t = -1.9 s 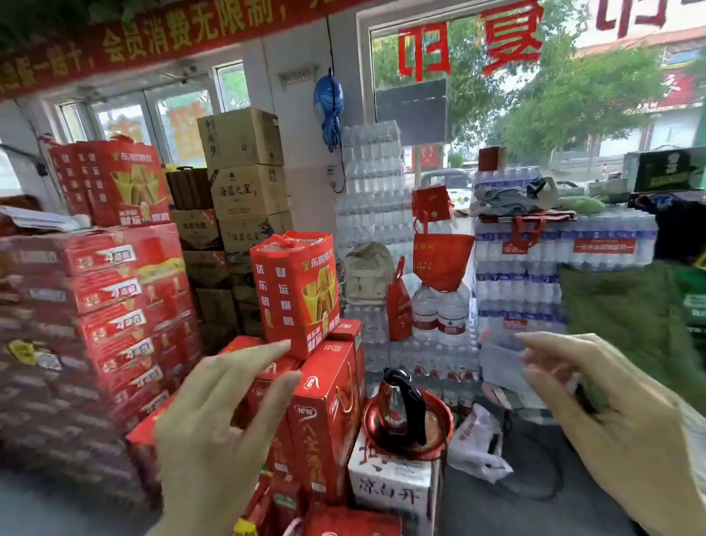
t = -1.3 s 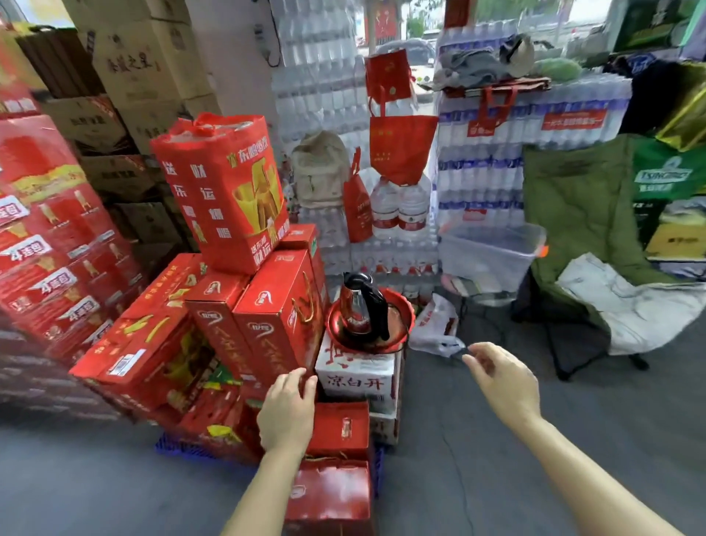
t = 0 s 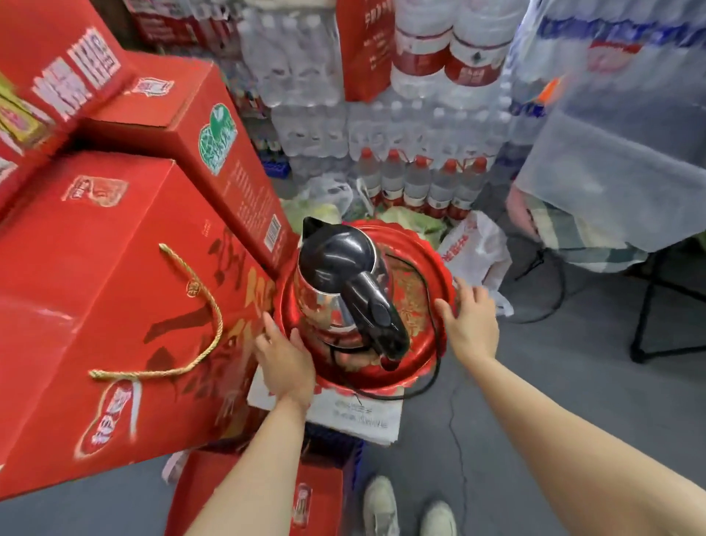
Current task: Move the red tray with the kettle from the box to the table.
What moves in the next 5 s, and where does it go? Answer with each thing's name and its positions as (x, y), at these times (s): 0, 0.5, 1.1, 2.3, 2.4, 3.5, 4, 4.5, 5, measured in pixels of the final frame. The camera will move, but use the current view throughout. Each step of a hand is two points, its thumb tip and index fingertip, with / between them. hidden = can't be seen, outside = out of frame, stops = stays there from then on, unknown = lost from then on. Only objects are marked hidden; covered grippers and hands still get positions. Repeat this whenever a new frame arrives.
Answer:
red round tray: (366, 309) (365, 310) (495, 311) outside outside hidden hidden outside outside
steel kettle with black handle: (345, 290) (344, 286) (510, 274) outside hidden hidden hidden hidden outside
left hand: (294, 330)/(264, 316) (291, 313)/(270, 298) (407, 260)/(396, 227) outside outside unknown
right hand: (437, 300)/(454, 281) (436, 276)/(449, 256) (617, 321)/(646, 302) outside unknown

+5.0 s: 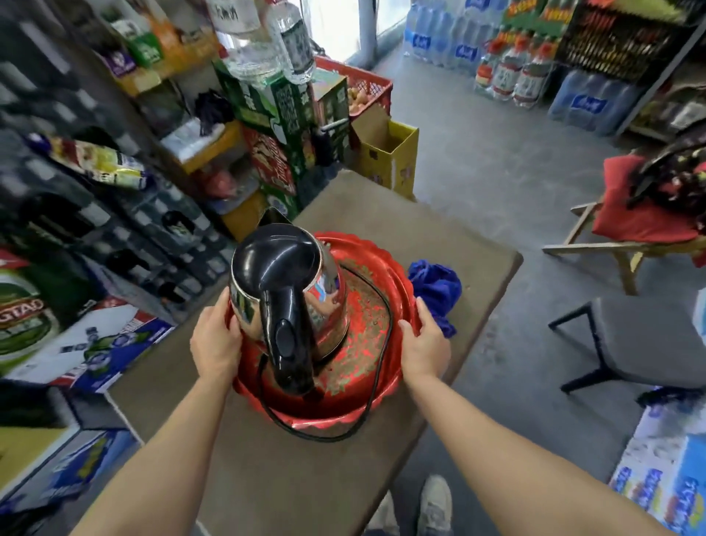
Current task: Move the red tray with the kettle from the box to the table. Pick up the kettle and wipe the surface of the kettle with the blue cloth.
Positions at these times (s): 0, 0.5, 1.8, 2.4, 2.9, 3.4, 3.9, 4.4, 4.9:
red round tray: (325, 333) (324, 309) (340, 296) stops
steel kettle with black handle: (289, 298) (292, 274) (297, 254) (290, 238) (271, 235) (287, 212) (235, 171) outside hidden
blue cloth: (435, 293) (435, 293) (435, 293) (435, 293) (443, 277) (433, 254) (230, 122) (183, 98) outside
left hand: (233, 313)/(232, 307) (247, 292)/(249, 288) (298, 291)/(263, 283) (242, 251)/(221, 240) (193, 213)/(166, 198) (179, 182)/(136, 151) (76, 117)/outside unknown
right hand: (403, 317)/(420, 296) (391, 303)/(404, 283) (417, 292)/(428, 271) (312, 254)/(317, 205) (421, 276)/(438, 263) (419, 239)/(425, 228) (204, 44)/(202, 7) outside outside

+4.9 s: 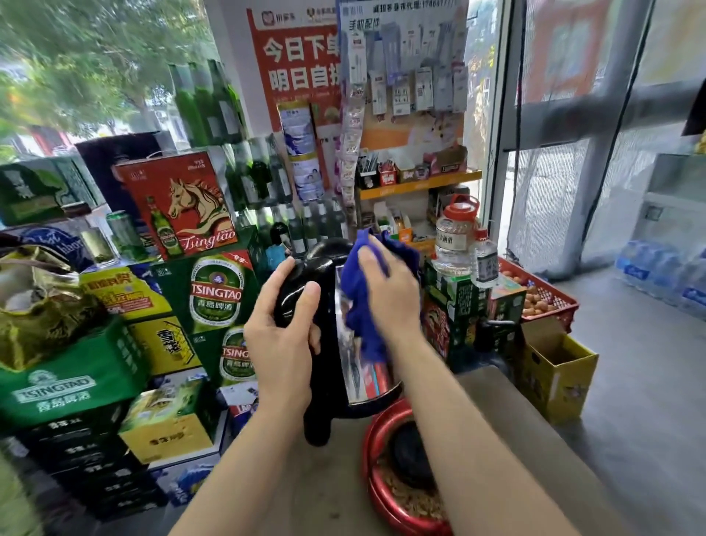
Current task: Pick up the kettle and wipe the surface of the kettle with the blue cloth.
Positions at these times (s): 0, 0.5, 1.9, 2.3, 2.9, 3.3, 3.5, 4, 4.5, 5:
steel kettle with black handle: (344, 329) (350, 326) (357, 342) (326, 336) (334, 351) (348, 337) (351, 344) (334, 345) (328, 377) (307, 383)
blue cloth: (372, 290) (381, 321) (382, 300) (382, 377) (425, 375) (365, 318) (371, 338) (368, 396) (410, 392) (363, 433)
left hand: (311, 284)/(295, 255) (318, 275)/(303, 253) (304, 290)/(289, 261) (243, 285)/(250, 264) (234, 289)/(241, 270) (314, 273)/(298, 254) (330, 294)/(307, 269) (294, 293)/(271, 275) (270, 331)/(250, 315) (276, 364)/(247, 345)
right hand: (360, 252)/(361, 242) (335, 324)/(341, 298) (368, 232)/(365, 235) (363, 342)/(378, 298) (410, 312)/(393, 302) (347, 271)/(366, 250) (350, 318)/(372, 293) (364, 353)/(369, 329) (404, 344)/(382, 350) (369, 376)/(362, 379)

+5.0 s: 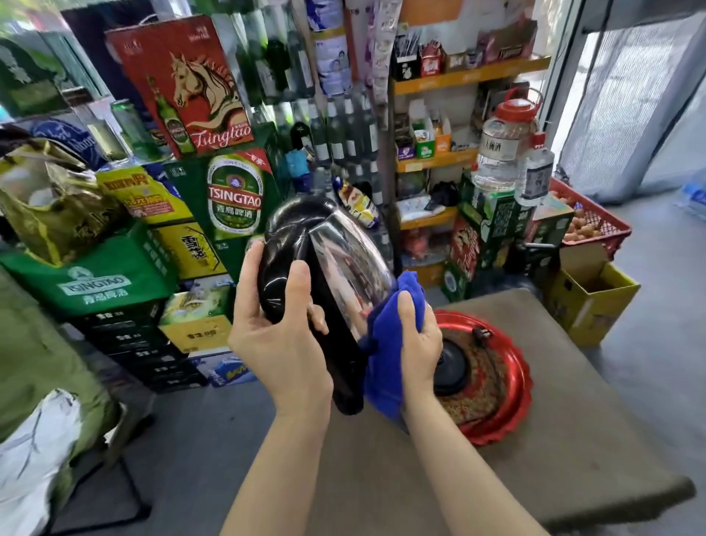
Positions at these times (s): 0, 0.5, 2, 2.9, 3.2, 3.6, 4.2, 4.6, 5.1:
steel kettle with black handle: (333, 290) (312, 345) (328, 371) (298, 363) (290, 317) (276, 283) (236, 286) (233, 294) (227, 300)
blue cloth: (392, 345) (414, 403) (296, 471) (273, 341) (270, 356) (241, 283) (198, 271) (165, 243) (204, 288)
left hand: (298, 265)/(263, 241) (284, 326)/(263, 313) (296, 468)/(296, 459) (284, 334)/(277, 322) (316, 365)/(304, 334) (221, 274)/(245, 275) (169, 248)/(209, 233) (109, 200)/(191, 216) (218, 259)/(253, 276)
right hand: (401, 287)/(391, 291) (405, 359)/(406, 379) (366, 409)/(381, 401) (307, 338)/(323, 314) (310, 293)/(328, 270) (302, 246)/(325, 219) (296, 222)/(298, 185) (296, 246)/(275, 193) (289, 186)/(291, 183)

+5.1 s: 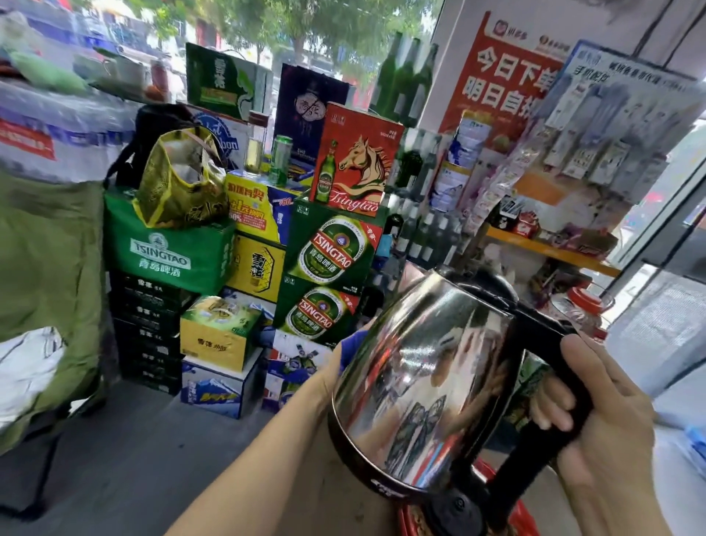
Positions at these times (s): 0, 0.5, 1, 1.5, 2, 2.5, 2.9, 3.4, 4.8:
steel kettle with black handle: (430, 389) (419, 328) (433, 326) (423, 332) (424, 343) (408, 387) (408, 396) (414, 396) (431, 389)
blue cloth: (353, 346) (377, 361) (358, 341) (372, 264) (378, 308) (381, 367) (399, 322) (428, 332) (381, 292)
left hand: (392, 333)/(390, 354) (410, 376)/(402, 332) (367, 322)/(340, 313) (384, 227)/(380, 242) (423, 317)/(395, 283) (400, 370)/(375, 338) (413, 313)/(398, 298) (450, 326)/(446, 295) (378, 294)/(406, 324)
right hand: (563, 343)/(558, 339) (475, 299)/(494, 281) (491, 280)/(517, 269) (461, 290)/(492, 272) (469, 307)/(486, 290) (479, 325)/(480, 326) (476, 325)/(476, 332) (489, 334)/(485, 338) (545, 342)/(534, 334)

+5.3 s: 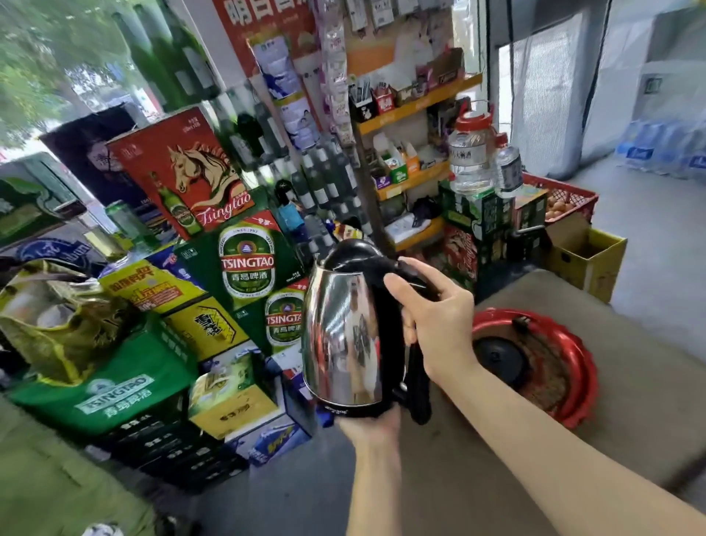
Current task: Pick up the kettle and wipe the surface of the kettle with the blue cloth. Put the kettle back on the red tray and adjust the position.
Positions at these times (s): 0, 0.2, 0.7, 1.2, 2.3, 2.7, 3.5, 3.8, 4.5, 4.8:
steel kettle with black handle: (355, 329) (369, 331) (404, 369) (413, 376) (419, 397) (412, 400) (421, 409) (426, 409) (442, 419) (447, 436)
blue cloth: (326, 328) (341, 345) (374, 380) (394, 361) (503, 504) (445, 391) (443, 384) (466, 449) (479, 416) (488, 430)
right hand: (390, 274)/(398, 257) (399, 290)/(412, 269) (409, 376)/(423, 339) (416, 390)/(423, 362) (512, 474)/(501, 460) (435, 405)/(440, 380) (449, 366)/(442, 357) (448, 445)/(473, 423) (484, 400)/(480, 386) (481, 416)/(478, 408)

